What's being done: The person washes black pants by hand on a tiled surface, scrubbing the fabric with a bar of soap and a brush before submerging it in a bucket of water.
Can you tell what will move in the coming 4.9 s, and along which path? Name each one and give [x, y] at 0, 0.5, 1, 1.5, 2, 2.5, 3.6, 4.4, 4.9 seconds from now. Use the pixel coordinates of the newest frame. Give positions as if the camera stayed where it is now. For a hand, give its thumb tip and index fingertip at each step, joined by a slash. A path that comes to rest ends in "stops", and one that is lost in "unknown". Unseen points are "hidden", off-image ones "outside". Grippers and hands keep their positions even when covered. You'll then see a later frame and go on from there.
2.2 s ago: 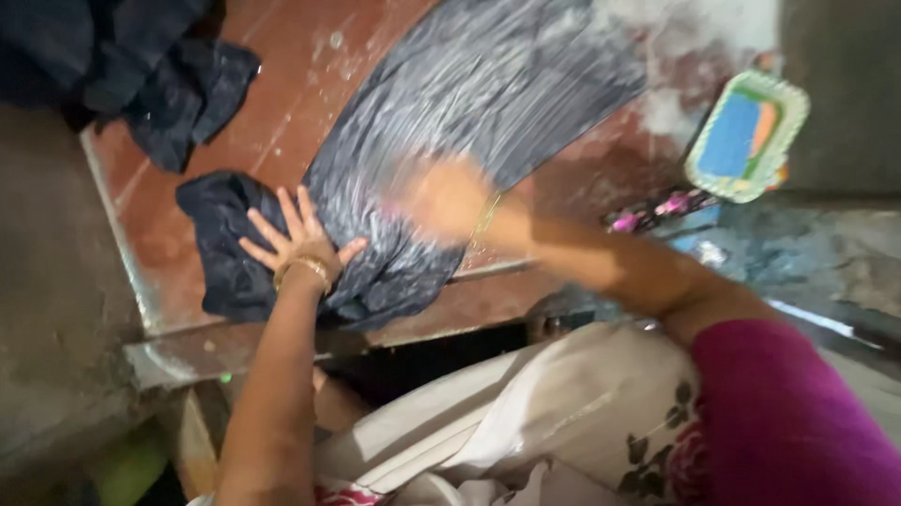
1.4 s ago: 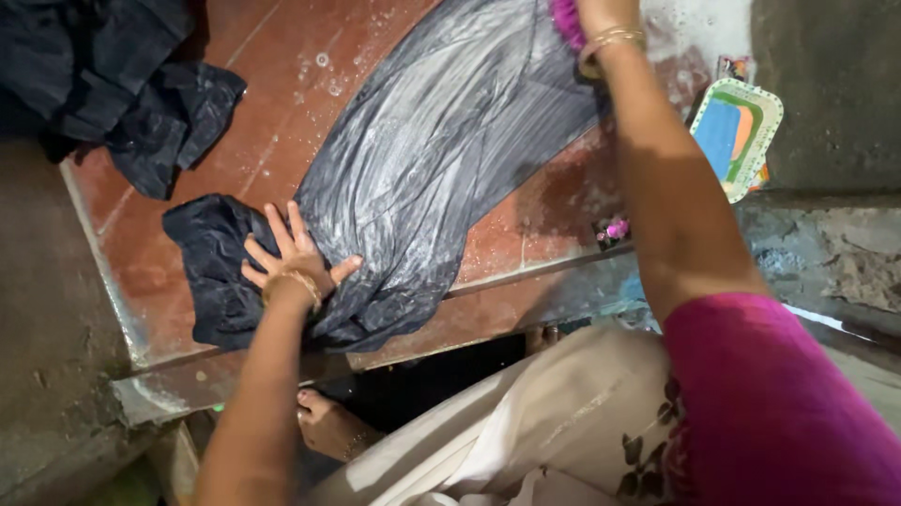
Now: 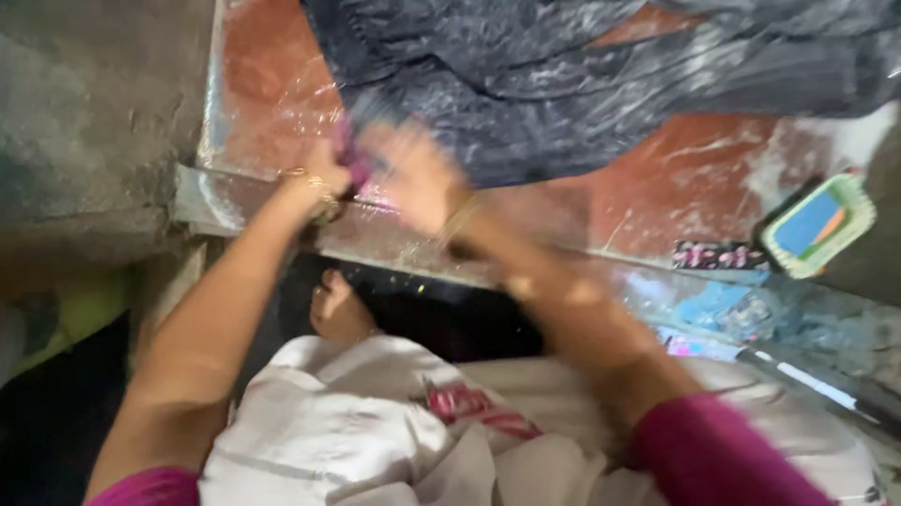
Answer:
soapy dark grey pants: [563, 70] [556, 48] [561, 51] [536, 82] [547, 88] [522, 79] [536, 108] [542, 69] [478, 114]
scrub brush with pink bristles: [366, 138] [562, 71] outside outside outside [363, 118] [388, 181] [668, 181] [751, 142]
left hand: [362, 170]/[350, 170] [348, 176]/[330, 171] [352, 174]/[333, 173] [304, 215]/[285, 196] [359, 148]/[335, 145] [248, 27]/[236, 34] [360, 194]/[341, 185] [319, 168]/[321, 153] [197, 131]/[214, 129]
right hand: [379, 181]/[376, 139] [531, 105]/[558, 78] outside outside [517, 0]/outside [382, 151]/[383, 114] [426, 211]/[427, 163] [635, 205]/[664, 167] [699, 139]/[746, 116]

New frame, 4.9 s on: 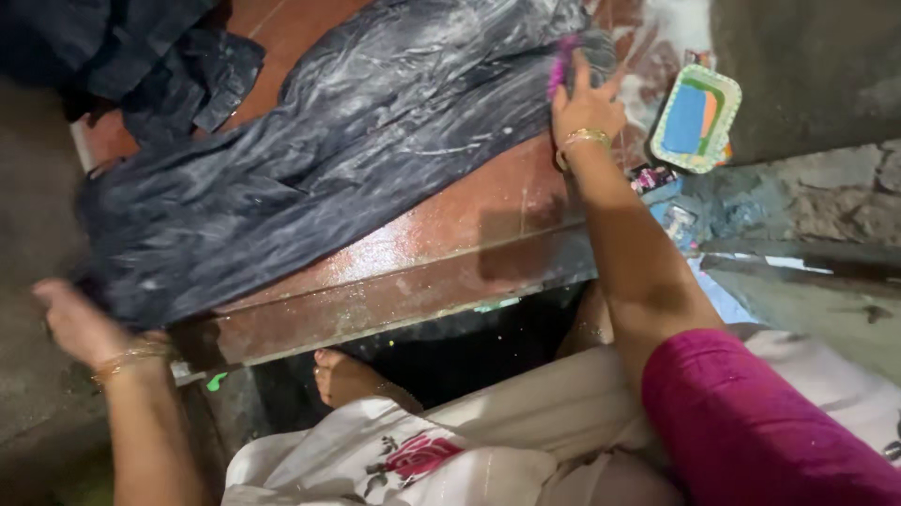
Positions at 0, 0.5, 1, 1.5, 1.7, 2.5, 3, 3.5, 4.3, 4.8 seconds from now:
soapy dark grey pants: [345, 148] [322, 160] [302, 147] [327, 155] [319, 166] [290, 182] [292, 172] [301, 165] [300, 162] [309, 168]
scrub brush with pink bristles: [586, 65] [473, 38] [411, 136] [324, 195] [529, 35] [300, 135] outside outside [324, 148] [520, 65]
left hand: [68, 289]/[95, 275] [157, 292]/[144, 284] [298, 266]/[231, 182] [280, 264]/[238, 242] [277, 262]/[232, 249] [253, 280]/[209, 275] [258, 275]/[214, 273] [256, 273]/[212, 271] [257, 273]/[211, 272] [263, 272]/[216, 266]
right hand: [541, 83]/[569, 43] [433, 79]/[443, 53] [398, 165]/[398, 146] [351, 219]/[330, 190] [488, 73]/[502, 41] [288, 184]/[273, 154] [368, 57]/[377, 9] [447, 5]/outside [332, 176]/[324, 134] [462, 123]/[463, 92]

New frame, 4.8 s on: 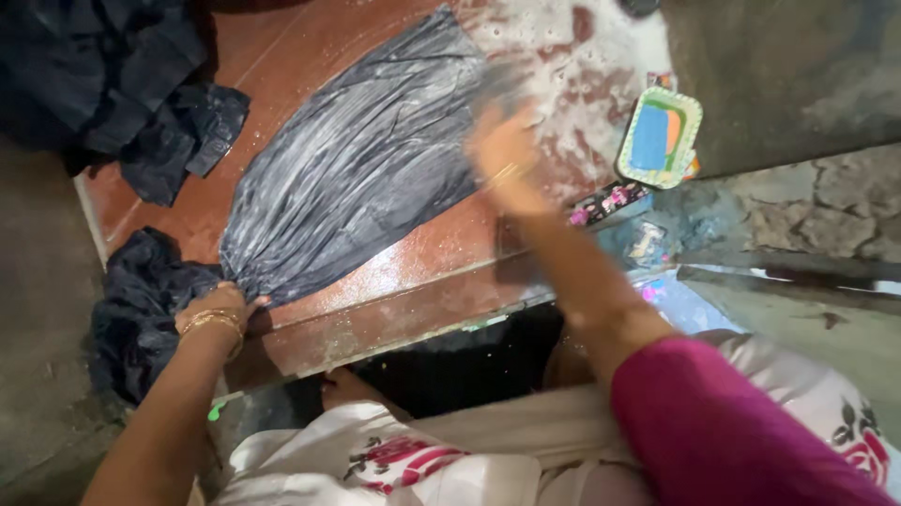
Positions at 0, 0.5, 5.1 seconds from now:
soapy dark grey pants: [310, 197] [319, 200] outside
scrub brush with pink bristles: [500, 91] [565, 116] [471, 111]
left hand: [268, 297]/[224, 293] [280, 294]/[238, 291] [38, 134]/[64, 132]
right hand: [449, 148]/[448, 119] [529, 146]/[547, 124] [572, 58]/[595, 31]

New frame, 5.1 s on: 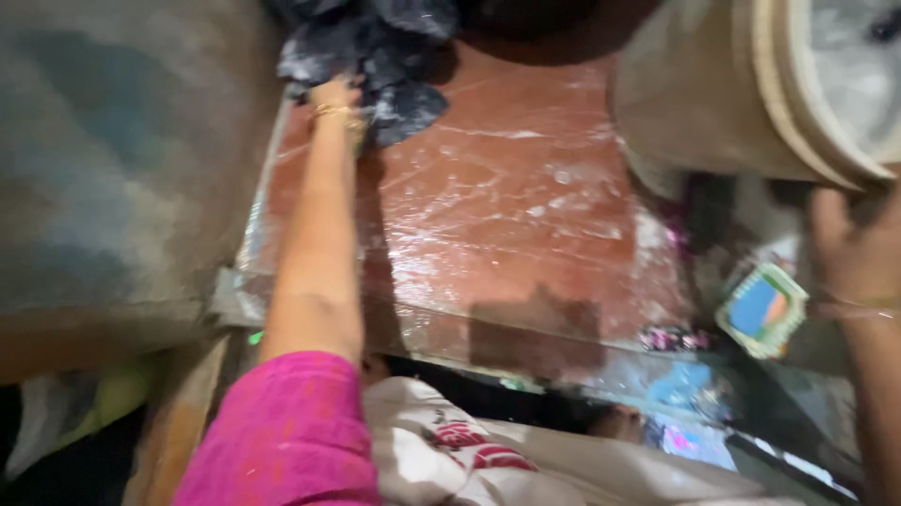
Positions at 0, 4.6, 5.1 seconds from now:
left hand: [344, 73]/[355, 79] [343, 229]/[314, 213] [370, 279]/[366, 284]

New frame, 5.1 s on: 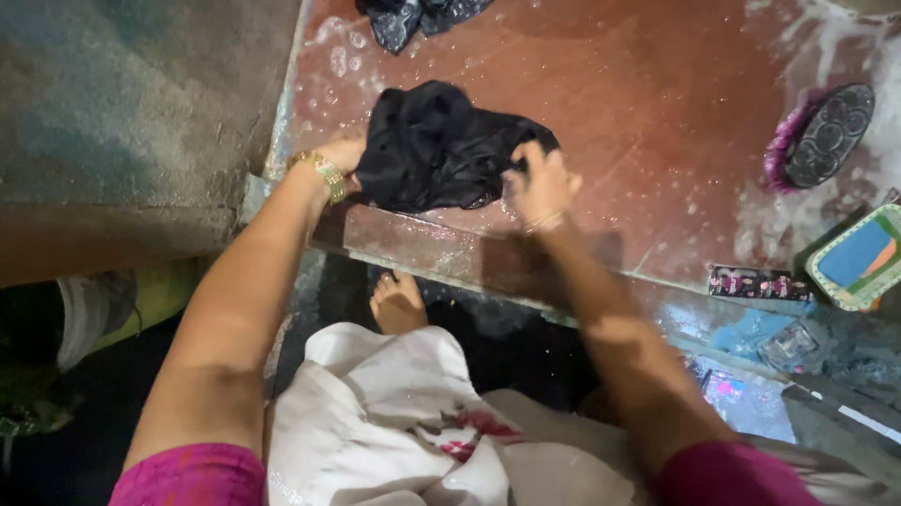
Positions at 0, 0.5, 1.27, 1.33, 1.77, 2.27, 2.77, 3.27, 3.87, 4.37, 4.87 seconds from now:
black pants with white button: [443, 148] [479, 10] [542, 108] [541, 103] [534, 112] [527, 114] [565, 120] [550, 131] [531, 136] [483, 99] [600, 82]
blue soap bar: [856, 254] [856, 254] [856, 254] [856, 254] outside [815, 94] [754, 105] [699, 115] hidden hidden hidden
left hand: [388, 138]/[384, 144] [247, 36]/[267, 40] [418, 173]/[384, 136] [419, 178]/[385, 135] [410, 167]/[388, 153] [373, 100]/[371, 92] [414, 150]/[408, 156] [381, 162]/[388, 158] [341, 121]/[343, 101] [239, 90]/[226, 79] [420, 150]/[413, 144]
right hand: [507, 171]/[523, 147] [879, 122]/outside [834, 254]/[881, 248] [829, 261]/[877, 248] [832, 263]/[876, 255] [715, 129]/[743, 106] [694, 101]/[726, 81] [705, 109]/[714, 104] [642, 133]/[646, 85] [766, 118]/[761, 105] [752, 50]/[776, 41]

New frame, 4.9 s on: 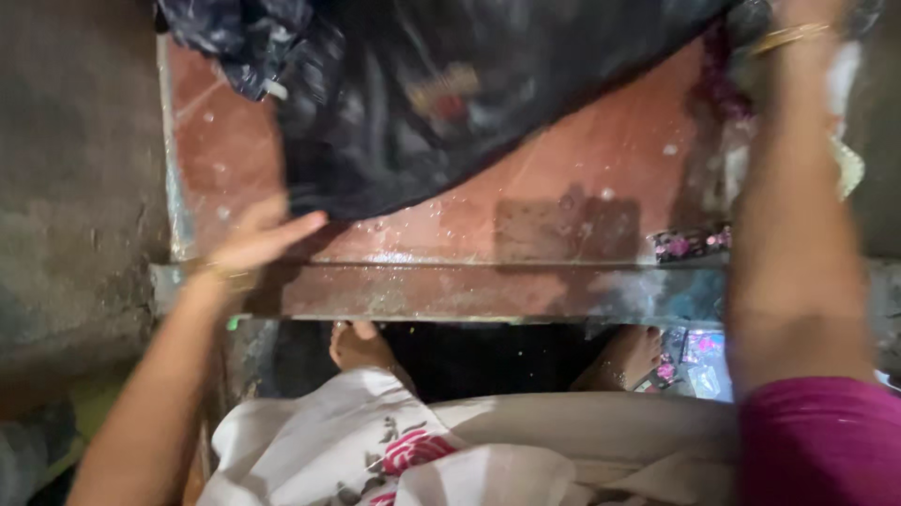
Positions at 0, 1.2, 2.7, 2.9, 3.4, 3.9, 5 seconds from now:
black pants with white button: [479, 84] [468, 126] [426, 96] [430, 91] [414, 101] [374, 129] [460, 144]
blue soap bar: hidden hidden [440, 112] [478, 95] [575, 51] [468, 102] [490, 4]
left hand: [307, 214]/[304, 205] [360, 239]/[338, 247] [249, 225]/[239, 214] [185, 209]/[178, 201] [380, 199]/[381, 188] [340, 257]/[331, 239] [535, 258]/[550, 230]
right hand: [632, 1]/outside [543, 75]/[562, 48] [430, 140]/[428, 100] [560, 84]/[574, 48] [564, 78]/[562, 46] [461, 131]/[465, 97] [502, 45]/[481, 6]

